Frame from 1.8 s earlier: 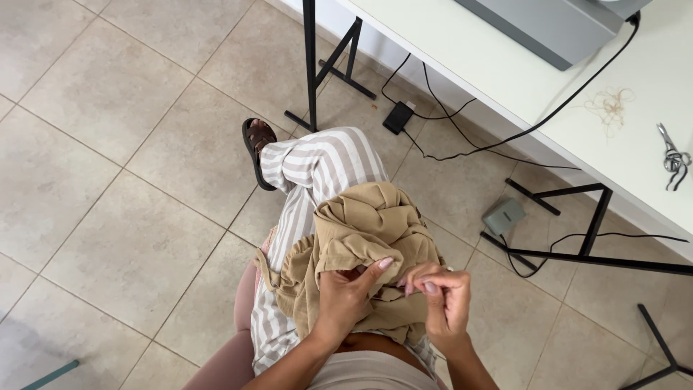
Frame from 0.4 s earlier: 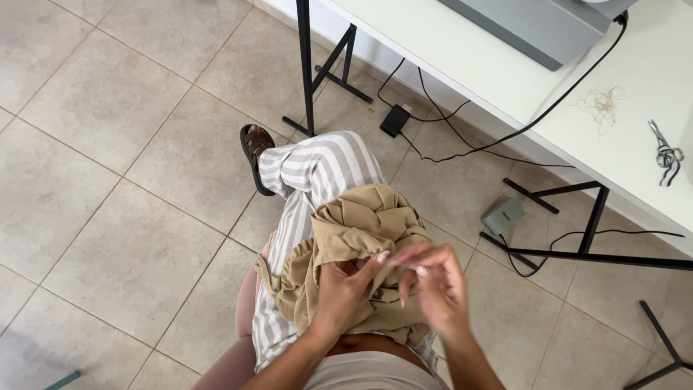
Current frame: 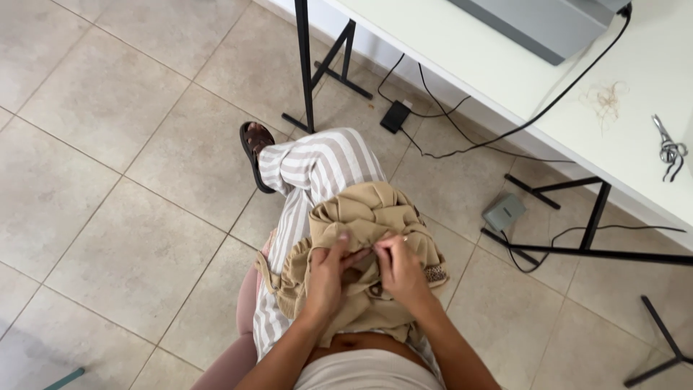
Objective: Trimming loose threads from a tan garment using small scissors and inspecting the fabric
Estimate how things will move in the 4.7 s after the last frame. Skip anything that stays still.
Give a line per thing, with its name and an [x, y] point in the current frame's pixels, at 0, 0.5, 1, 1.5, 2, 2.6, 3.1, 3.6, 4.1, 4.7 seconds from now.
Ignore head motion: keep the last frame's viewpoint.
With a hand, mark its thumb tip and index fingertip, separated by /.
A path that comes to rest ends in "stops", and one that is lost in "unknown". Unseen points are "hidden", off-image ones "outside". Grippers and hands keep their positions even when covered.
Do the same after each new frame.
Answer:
tan garment: [363, 249] [360, 255] [358, 246] [356, 255] [372, 256] [369, 255] [370, 259] [377, 257] [384, 275] [390, 276]
left hand: [351, 235]/[359, 259] [349, 250]/[352, 244] [358, 251]/[366, 251] [329, 232]/[339, 230] [353, 252]/[358, 247] [362, 258]/[356, 250] [306, 229]/[324, 217] [326, 251]/[326, 239] [375, 330]/[355, 290] [376, 347]/[393, 341]
right hand: [380, 252]/[379, 248] [373, 245]/[371, 251] [392, 259]/[393, 261] [414, 263]/[411, 265] [653, 87]/[655, 89] [558, 147]/[577, 115] [380, 248]/[391, 250] [387, 298]/[386, 285] [402, 378]/[393, 358] [491, 384]/[487, 343]

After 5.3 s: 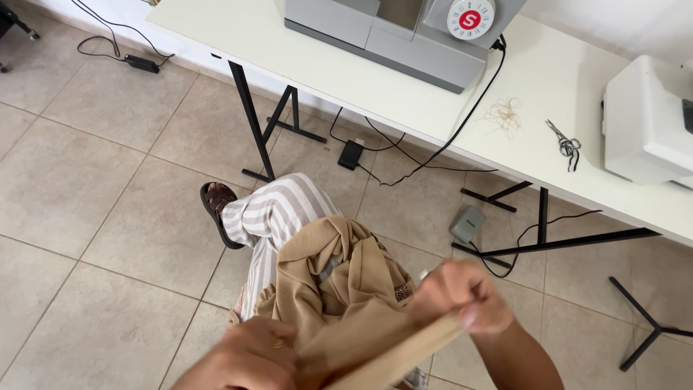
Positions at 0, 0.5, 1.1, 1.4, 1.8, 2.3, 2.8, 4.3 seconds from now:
tan garment: [338, 301] [335, 304] [329, 310] [328, 310] [323, 308] [327, 308] [326, 308] [350, 287]
left hand: outside [297, 261]/[280, 292] [349, 284]/[347, 270] [294, 294]/[297, 306] [350, 311]/[348, 287] [322, 292]/[325, 304] [290, 290]/[300, 303] [344, 281]/[354, 280]
right hand: [451, 323]/[462, 313] [408, 213]/[420, 227] [359, 268]/[359, 279] [367, 275]/[363, 274] [364, 274]/[365, 282] [376, 265]/[392, 282] [382, 265]/[389, 277] [567, 145]/[565, 147]

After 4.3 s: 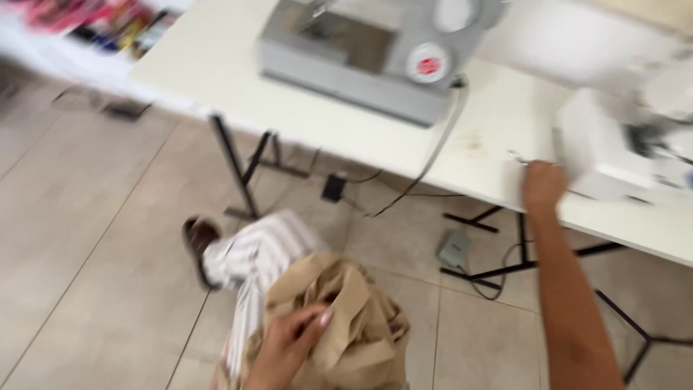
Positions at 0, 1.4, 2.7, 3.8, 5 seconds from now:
tan garment: [336, 323] [304, 354] [291, 340] stops
small metal scissors: [524, 163] [537, 158] outside outside outside
left hand: [328, 316]/[339, 315] [315, 338]/[320, 336] [314, 352]/[322, 325] [319, 361]/[327, 339] [327, 359]/[322, 345]
right hand: [532, 164]/[531, 167] [537, 165]/[552, 161] outside outside outside

